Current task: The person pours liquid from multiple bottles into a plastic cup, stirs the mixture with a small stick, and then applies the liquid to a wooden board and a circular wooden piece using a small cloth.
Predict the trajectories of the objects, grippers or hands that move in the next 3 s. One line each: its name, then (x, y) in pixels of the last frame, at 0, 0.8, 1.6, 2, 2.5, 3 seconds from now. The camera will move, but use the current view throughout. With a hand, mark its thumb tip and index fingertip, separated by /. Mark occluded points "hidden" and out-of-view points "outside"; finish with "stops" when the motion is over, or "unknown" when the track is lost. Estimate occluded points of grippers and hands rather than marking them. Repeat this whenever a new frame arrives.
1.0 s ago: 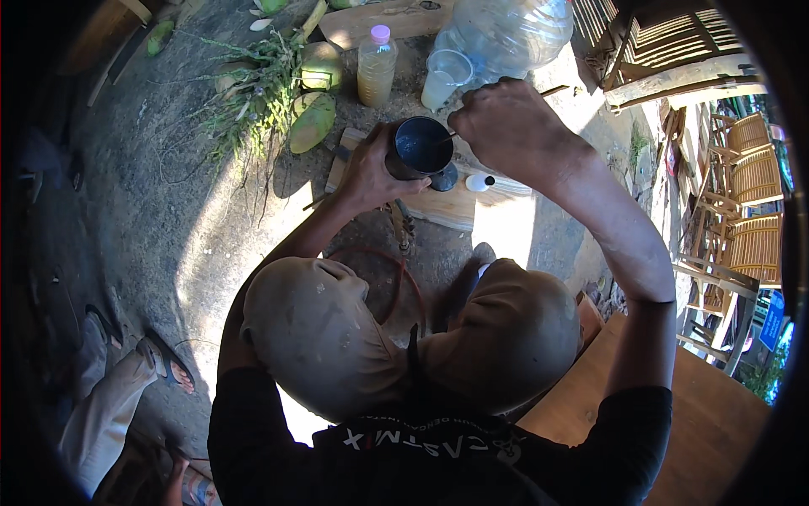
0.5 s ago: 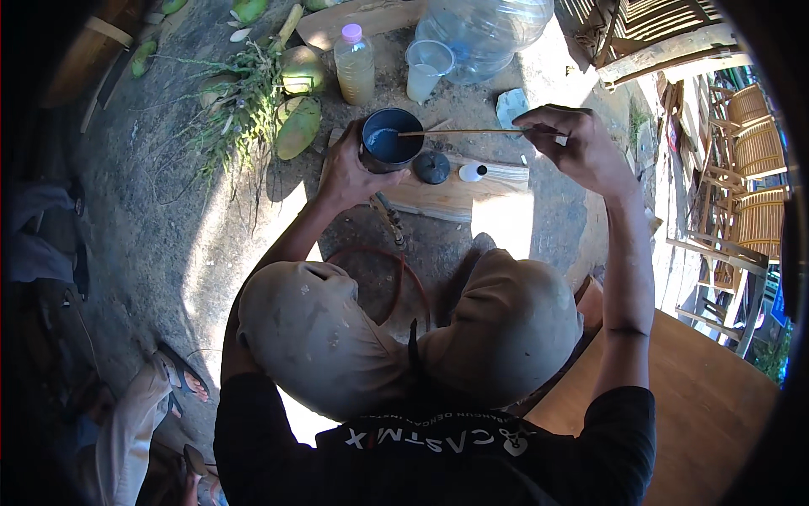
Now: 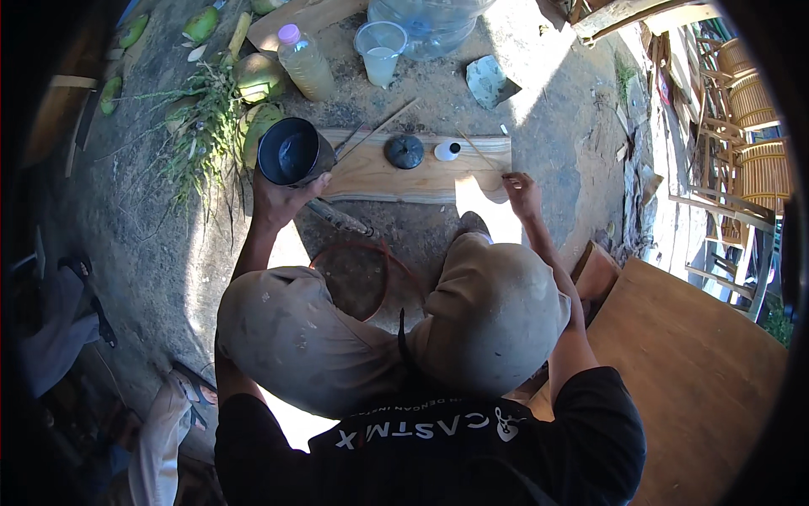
spray gun with dark paint cup: (295, 154) (271, 162) hidden hidden hidden hidden
round dark cup lid: (404, 152) (385, 171) hidden hidden hidden hidden
left hand: (324, 178)/(302, 141) (311, 186)/(277, 135) unknown
right hand: (503, 178)/(506, 174) (395, 182)/(386, 146) unknown

